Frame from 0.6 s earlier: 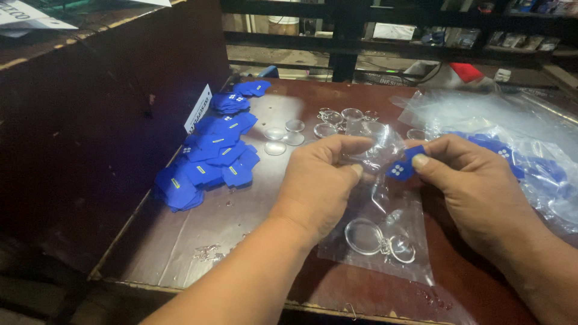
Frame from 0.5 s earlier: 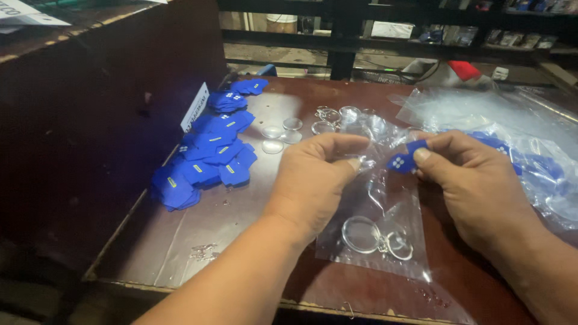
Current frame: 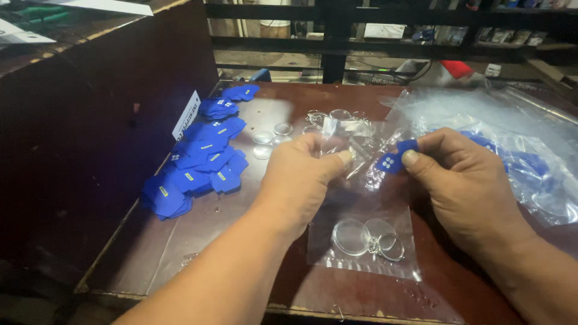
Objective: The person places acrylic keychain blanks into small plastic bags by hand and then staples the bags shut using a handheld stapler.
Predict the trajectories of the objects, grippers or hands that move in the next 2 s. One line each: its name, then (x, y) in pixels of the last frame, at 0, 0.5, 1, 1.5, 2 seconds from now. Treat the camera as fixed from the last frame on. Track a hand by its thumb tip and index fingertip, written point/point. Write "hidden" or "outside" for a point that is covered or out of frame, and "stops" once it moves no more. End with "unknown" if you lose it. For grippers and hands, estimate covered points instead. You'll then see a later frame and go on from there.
clear plastic bag containing a round acrylic keychain: (363, 203) (362, 217) stops
left hand: (348, 154)/(332, 140) (344, 158)/(345, 166) stops

